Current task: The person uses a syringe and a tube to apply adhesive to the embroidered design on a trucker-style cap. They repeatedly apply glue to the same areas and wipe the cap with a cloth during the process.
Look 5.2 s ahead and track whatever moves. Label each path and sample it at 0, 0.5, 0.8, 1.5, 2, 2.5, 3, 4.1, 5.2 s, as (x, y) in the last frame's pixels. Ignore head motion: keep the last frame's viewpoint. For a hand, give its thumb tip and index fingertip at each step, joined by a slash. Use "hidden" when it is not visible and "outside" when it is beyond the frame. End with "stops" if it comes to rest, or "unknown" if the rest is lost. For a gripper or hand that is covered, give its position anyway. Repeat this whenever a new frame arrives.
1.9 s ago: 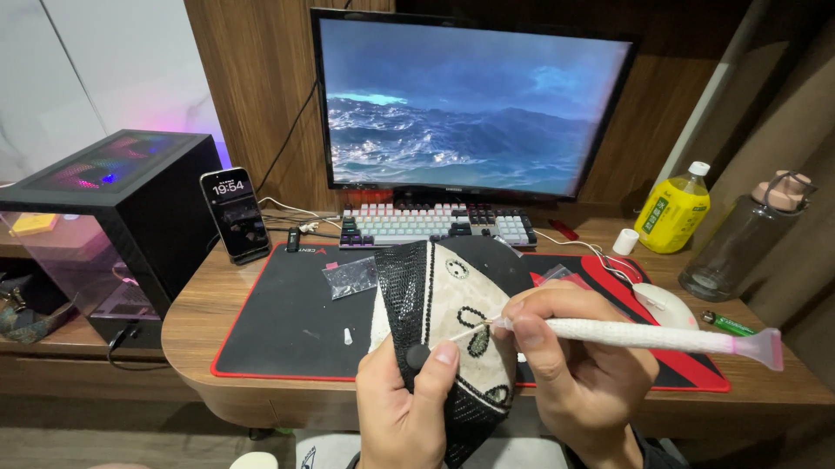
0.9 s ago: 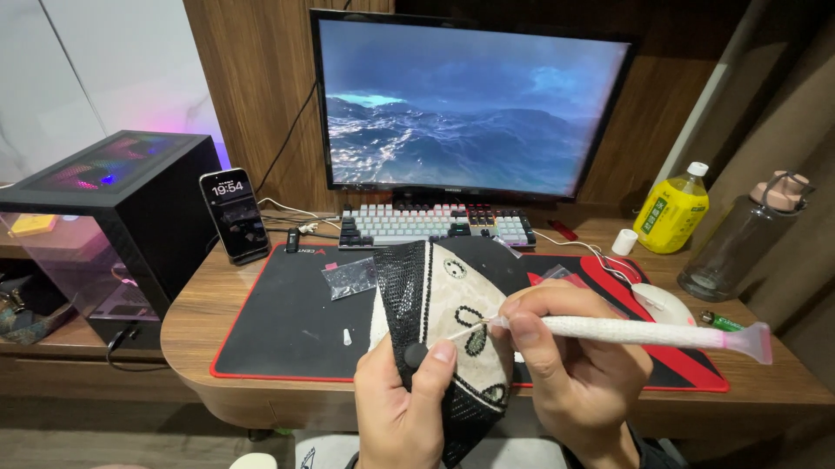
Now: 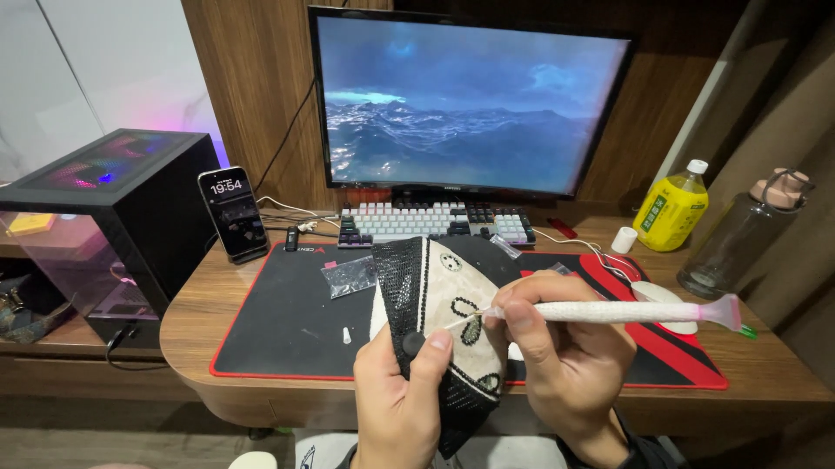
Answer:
black and cream trucker cap: (444, 326) (442, 327) (442, 327) (444, 327) (452, 332) (414, 390) (358, 395) (247, 380) (285, 366)
white applicator pen with pink end: (611, 313) (607, 314) (607, 314) (613, 313) (638, 288) (620, 275) (528, 250) (435, 279) (440, 278)
left hand: (438, 333)/(445, 349) (438, 333)/(447, 342) (437, 333)/(447, 346) (438, 335)/(448, 345) (419, 327)/(408, 351) (405, 347)/(379, 349) (319, 365)/(342, 327) (151, 351)/(131, 347) (253, 317)/(251, 336)
right hand: (515, 298)/(509, 307) (511, 302)/(505, 310) (510, 303)/(504, 311) (514, 301)/(509, 312) (571, 285)/(555, 294) (562, 274)/(545, 289) (480, 255)/(476, 262) (411, 286)/(409, 293) (418, 285)/(415, 294)

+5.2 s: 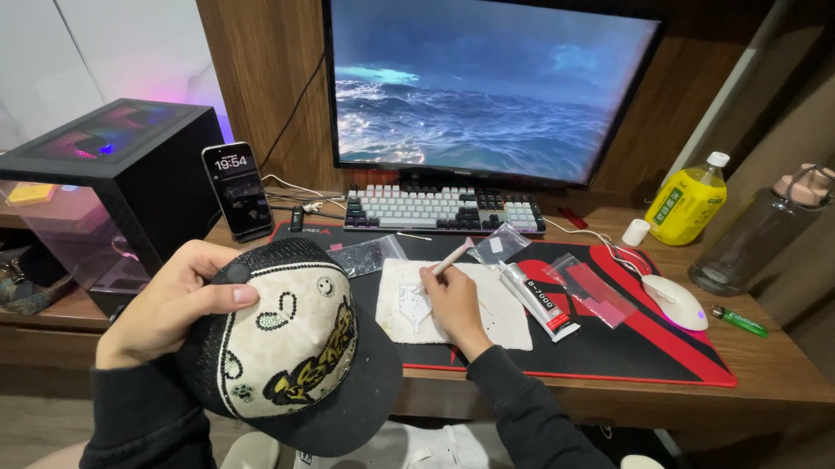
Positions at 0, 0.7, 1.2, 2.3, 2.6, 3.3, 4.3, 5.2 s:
black and cream trucker cap: (290, 345) (414, 325) (458, 346) stops
white applicator pen with pink end: (446, 262) (561, 235) (640, 307) (665, 354) (666, 357) (663, 357) (661, 355) (659, 363)
left hand: (258, 295)/(256, 314) (399, 287)/(364, 303) (446, 316)/(407, 345) (451, 331)/(402, 357) (451, 331)/(402, 357) (450, 330)/(399, 356) (450, 328)/(394, 354) (447, 326)/(394, 352)
right hand: (424, 269)/(421, 277) (534, 236)/(517, 263) (537, 307)/(532, 317) (535, 329)/(533, 342) (533, 336)/(533, 343) stops

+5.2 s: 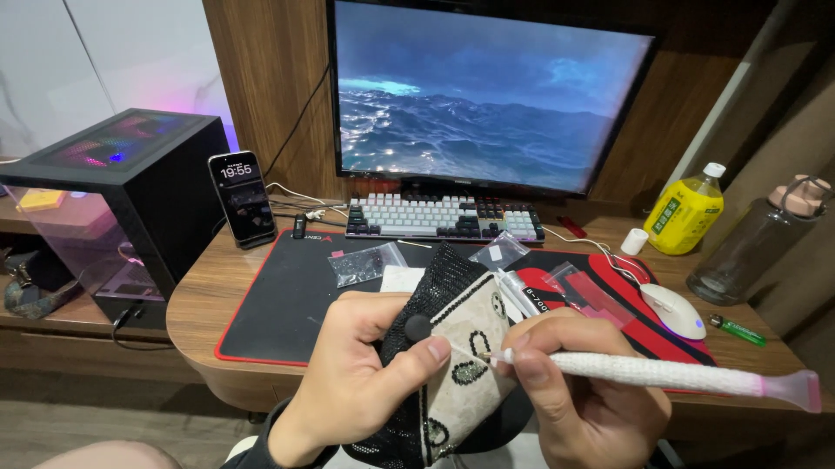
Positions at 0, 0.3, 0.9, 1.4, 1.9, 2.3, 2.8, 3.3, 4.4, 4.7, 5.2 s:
black and cream trucker cap: (453, 357) (453, 356) (453, 357) (457, 365) (447, 365) (261, 282) (260, 279) (301, 294) (443, 354) (471, 374) (467, 377)
white applicator pen with pink end: (650, 374) (651, 378) (651, 374) (598, 293) (568, 274) (523, 255) (465, 296) (449, 310) hidden hidden hidden
B-7000 glue tube: (522, 297) (522, 297) (522, 297) (522, 297) (522, 297) (522, 297) (522, 297) (522, 297) (756, 261) (704, 310) (686, 356)
left hand: (446, 336)/(394, 361) (446, 337)/(392, 361) (446, 337)/(394, 362) (445, 335)/(398, 362) (438, 327)/(398, 357) (237, 227)/(216, 265) (225, 218)/(213, 252) (269, 231)/(251, 267) (426, 318)/(391, 349) (455, 348)/(406, 377) (457, 350)/(407, 374)
right hand: (525, 346)/(524, 354) (522, 352)/(521, 353) (527, 349)/(526, 355) (556, 294)/(533, 316) (551, 271)/(533, 297) (488, 264)/(490, 267) (459, 296)/(448, 293) (463, 300)/(458, 273) (713, 239)/(743, 182) (696, 340)/(609, 248) (593, 376)/(554, 318)

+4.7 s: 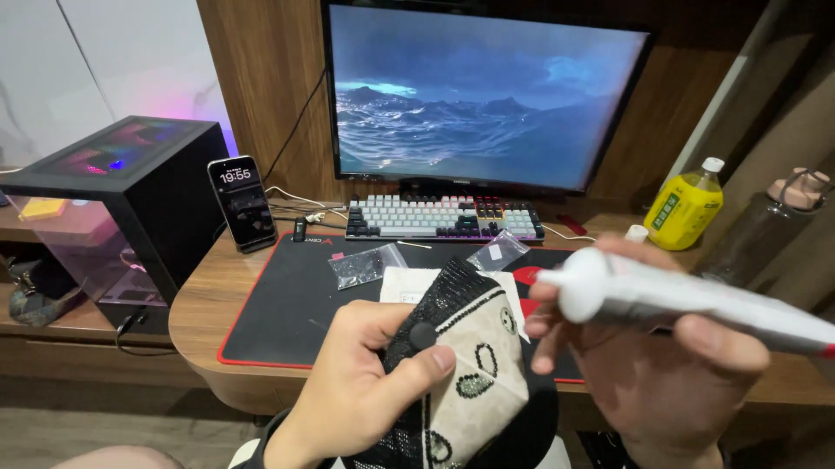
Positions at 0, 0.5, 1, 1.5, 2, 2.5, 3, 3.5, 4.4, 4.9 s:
B-7000 glue tube: (691, 302) (677, 348) (667, 345) (667, 347) stops
right hand: (687, 332)/(600, 243) (584, 370)/(548, 314) (552, 363)/(539, 342) (544, 365)/(536, 345) (542, 366)/(534, 346) (538, 364)/(532, 346) (537, 363)/(537, 347) (537, 365)/(537, 347) (535, 358)/(529, 342) (536, 355)/(539, 345)

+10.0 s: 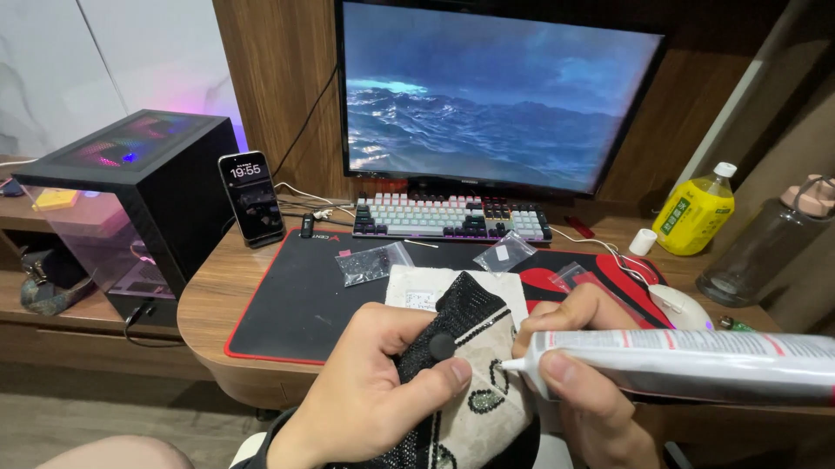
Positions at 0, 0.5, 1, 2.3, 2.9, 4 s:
black and cream trucker cap: (467, 383) (464, 391) (412, 380) (277, 304) (382, 335) (468, 376)
white applicator pen with pink end: hidden hidden hidden (441, 301) (606, 335) (669, 420)
B-7000 glue tube: (678, 366) (714, 296) (673, 245) (526, 292) stops
left hand: (465, 361)/(419, 385) (449, 351)/(412, 376) (393, 321)/(397, 332) (189, 230)/(213, 237) (359, 287)/(328, 314) (464, 374)/(406, 396)
right hand: (551, 360)/(545, 342) (676, 275)/(629, 283) (576, 231)/(568, 235) (456, 310)/(450, 298) (576, 333)/(580, 265) (557, 402)/(548, 393)

